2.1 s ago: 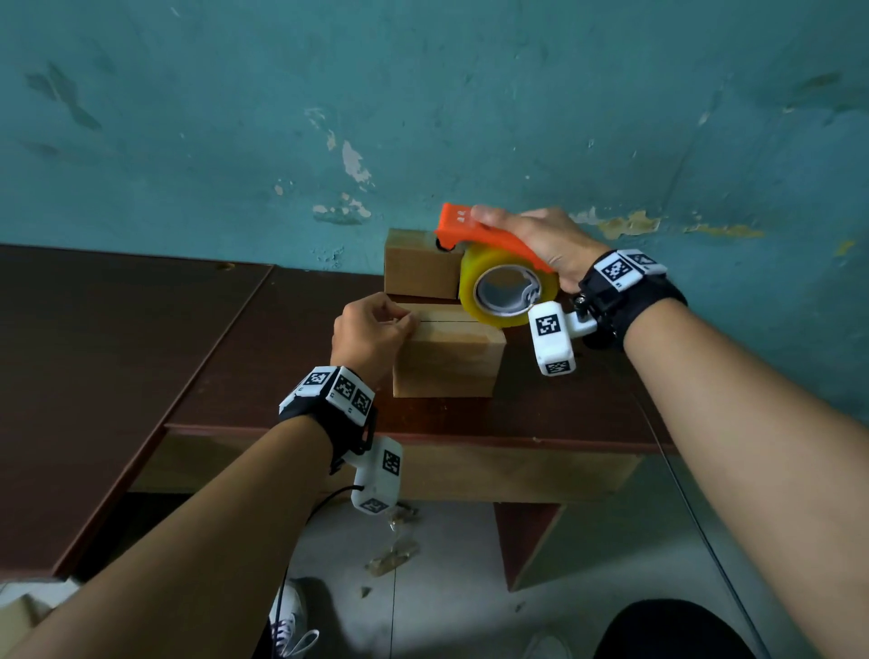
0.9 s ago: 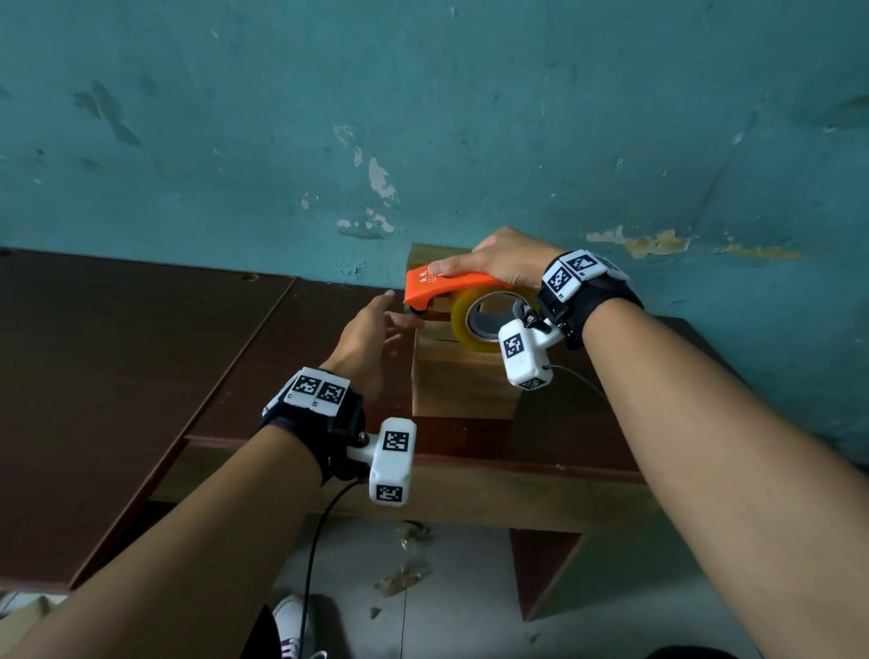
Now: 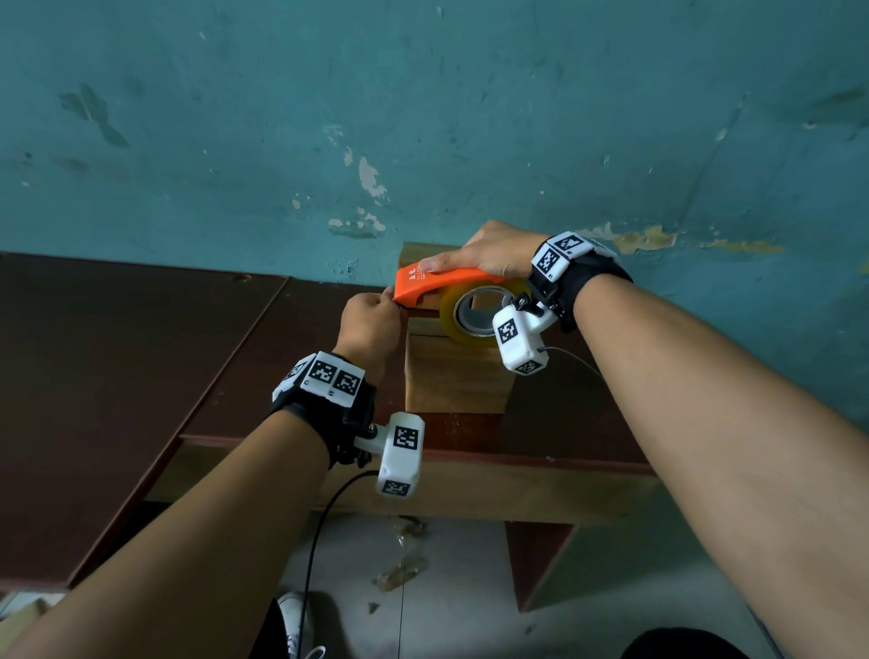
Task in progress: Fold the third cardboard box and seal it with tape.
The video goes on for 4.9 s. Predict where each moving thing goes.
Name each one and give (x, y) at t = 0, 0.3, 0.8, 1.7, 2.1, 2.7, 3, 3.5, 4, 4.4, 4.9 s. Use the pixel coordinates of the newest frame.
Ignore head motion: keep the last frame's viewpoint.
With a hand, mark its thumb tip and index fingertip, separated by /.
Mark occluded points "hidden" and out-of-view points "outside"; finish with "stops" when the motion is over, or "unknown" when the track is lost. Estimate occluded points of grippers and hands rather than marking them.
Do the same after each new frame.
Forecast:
left hand: (390, 290)/(404, 316) (384, 291)/(404, 303) (352, 300)/(369, 313) (387, 332)/(401, 366) (403, 332)/(414, 366) (416, 330)/(420, 364) (412, 329)/(410, 365) (410, 366)/(407, 397) (431, 349)/(421, 316) (463, 346)/(426, 312) (439, 344)/(420, 307)

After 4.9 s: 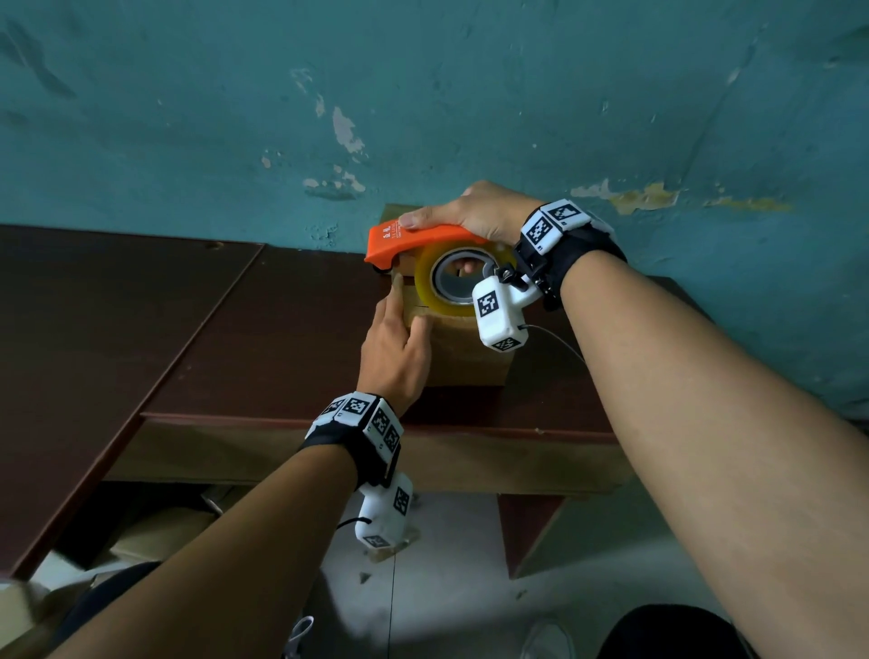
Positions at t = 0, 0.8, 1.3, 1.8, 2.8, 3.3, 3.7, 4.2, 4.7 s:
orange tape dispenser with tape roll: (444, 261) (488, 265) (489, 266) (488, 266) (495, 267) (508, 270) (529, 274) (550, 288) (591, 296)
left hand: (420, 311)/(400, 271) (421, 310)/(406, 270) (419, 309)/(413, 268) (401, 294)/(409, 272) (395, 294)/(416, 274) (395, 297)/(414, 278) stops
right hand: (398, 221)/(439, 238) (443, 223)/(490, 235) (442, 228)/(492, 239) (441, 228)/(490, 241) (451, 231)/(499, 244) (462, 237)/(507, 248) (485, 237)/(531, 253) (513, 251)/(556, 270) (554, 253)/(599, 278)

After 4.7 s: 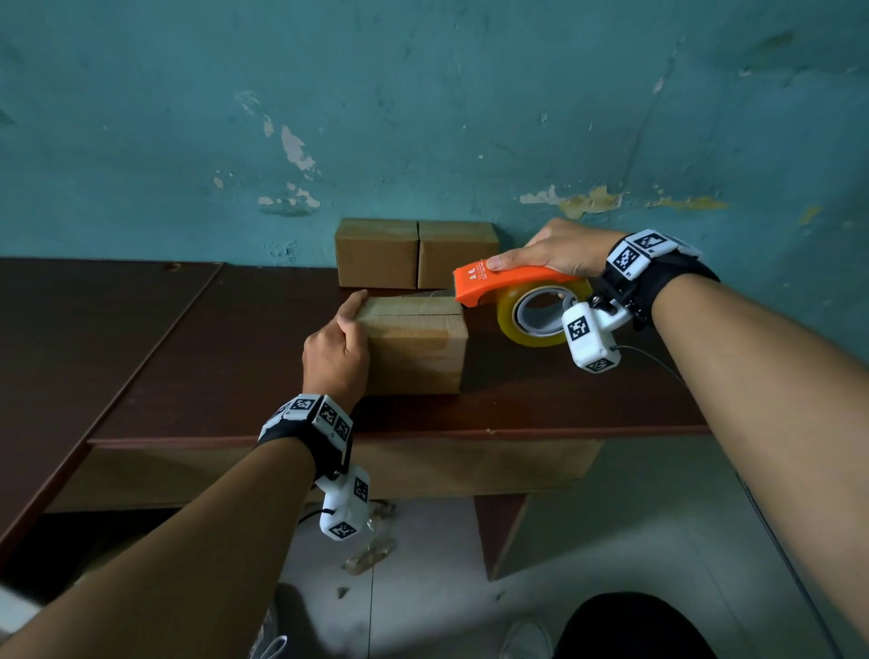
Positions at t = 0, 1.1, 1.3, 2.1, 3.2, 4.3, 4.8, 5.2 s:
small brown cardboard box: (411, 347) (411, 347) (410, 346) (412, 346) (412, 345) (412, 343) (381, 315) (360, 305)
orange tape dispenser with tape roll: (528, 298) (568, 314) (565, 322) (538, 338) (550, 331) (530, 330) stops
left hand: (341, 313)/(364, 290) (340, 315)/(364, 291) (341, 314)/(365, 292) (340, 313)/(365, 291) (342, 313)/(364, 291) (345, 310)/(363, 288) (329, 283)/(329, 270) (342, 293)/(308, 281)
right hand: (490, 259)/(536, 280) (535, 276)/(568, 300) (529, 286)/(565, 307) (491, 309)/(540, 322) (510, 302)/(551, 319) (473, 275)/(480, 322) (419, 284)/(436, 283) (386, 292)/(415, 292)

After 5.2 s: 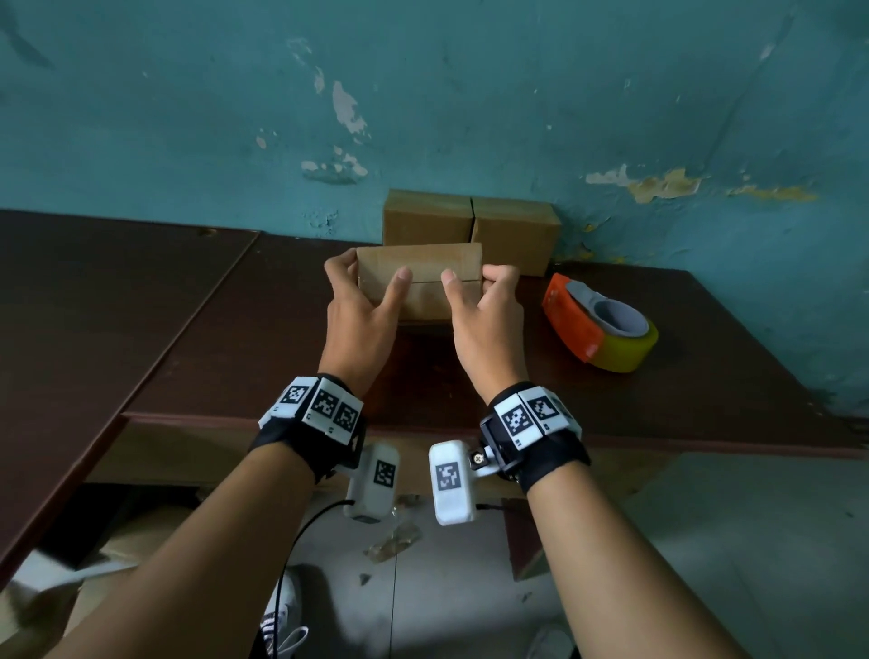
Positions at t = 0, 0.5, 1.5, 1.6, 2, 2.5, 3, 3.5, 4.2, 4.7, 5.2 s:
small brown cardboard box: (421, 285) (419, 289) (412, 288) (413, 287) (414, 285) (418, 283) (423, 279) (449, 286) (452, 315) (452, 310) (448, 307)
left hand: (404, 270)/(364, 255) (412, 279)/(370, 246) (375, 262)/(360, 263) (362, 262)/(359, 258) (353, 268)/(361, 253) (403, 279)/(372, 250) (364, 268)/(358, 241) (392, 283)/(391, 247) (415, 294)/(399, 300) (448, 310)/(437, 281) (442, 319)/(429, 275)
right hand: (452, 273)/(481, 275) (436, 279)/(478, 268) (464, 262)/(467, 270) (471, 261)/(470, 264) (469, 266)/(467, 269) (446, 274)/(477, 253) (493, 263)/(495, 253) (517, 269)/(516, 256) (503, 268)/(519, 248) (466, 300)/(472, 277) (456, 316)/(467, 283)

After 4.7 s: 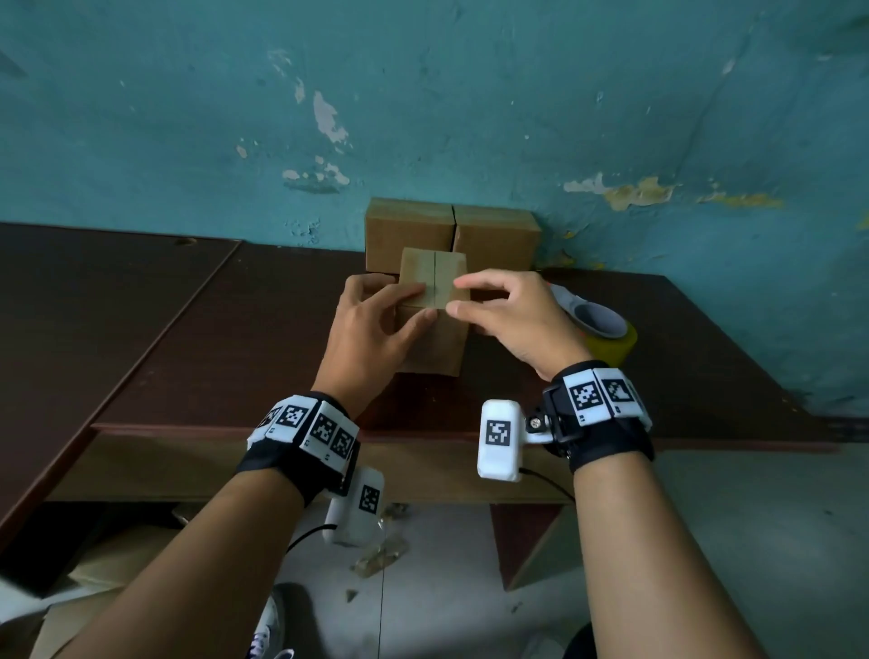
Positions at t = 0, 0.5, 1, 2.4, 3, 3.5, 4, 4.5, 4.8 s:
orange tape dispenser with tape roll: (597, 325) (597, 325) (589, 326) (503, 269) (498, 285) (501, 288) (513, 292) (530, 294) (555, 296)
left hand: (428, 312)/(418, 284) (424, 322)/(409, 278) (427, 301)/(399, 258) (409, 245)/(420, 233) (417, 263)/(427, 253) (416, 261)/(425, 262) (411, 260)/(418, 261) (389, 258)/(395, 258) (356, 260)/(362, 259)
right hand: (447, 302)/(452, 280) (437, 319)/(448, 286) (537, 301)/(562, 289) (481, 269)/(517, 258) (468, 286)/(505, 267) (467, 293)/(505, 271) (474, 297)/(513, 277) (493, 298)/(530, 275) (521, 299)/(557, 283)

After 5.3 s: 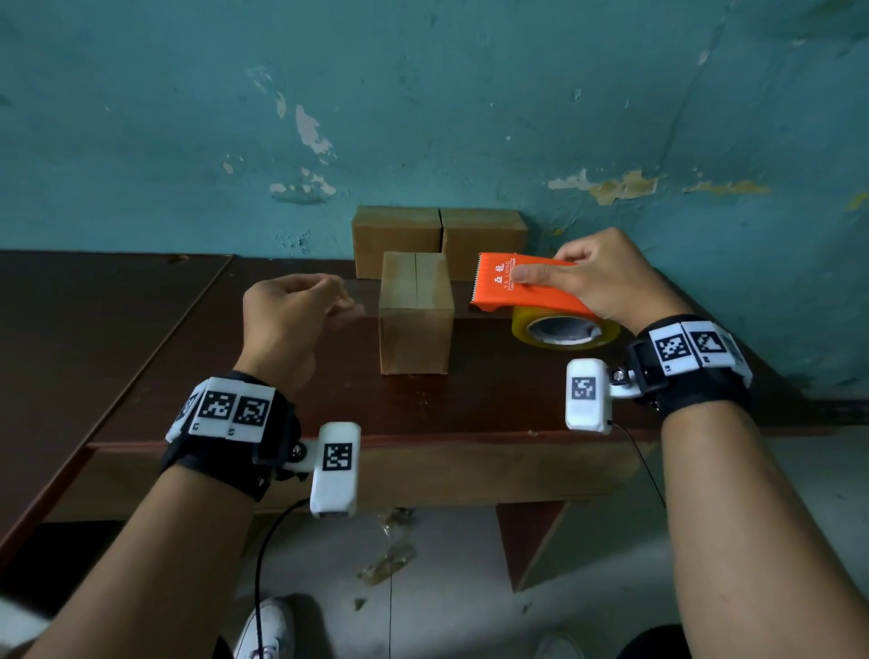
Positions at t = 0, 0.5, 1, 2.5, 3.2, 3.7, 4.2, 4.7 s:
small brown cardboard box: (415, 312) (415, 312) (415, 312) (415, 312) (388, 307) stops
orange tape dispenser with tape roll: (545, 300) (540, 317) (533, 326) (530, 331) (490, 328) (495, 327) (515, 333) (509, 337)
left hand: (340, 285)/(342, 289) (340, 297)/(318, 286) (359, 318)/(335, 301) (366, 315)/(370, 279) (408, 346)/(381, 299) (421, 348)/(400, 286) (407, 341)/(400, 290) (399, 331)/(397, 292)
right hand: (514, 270)/(546, 288) (510, 282)/(537, 308) (506, 293)/(534, 317) (493, 300)/(522, 321) (456, 290)/(495, 322) (489, 287)/(493, 324) (512, 295)/(515, 327) (483, 301)/(503, 328)

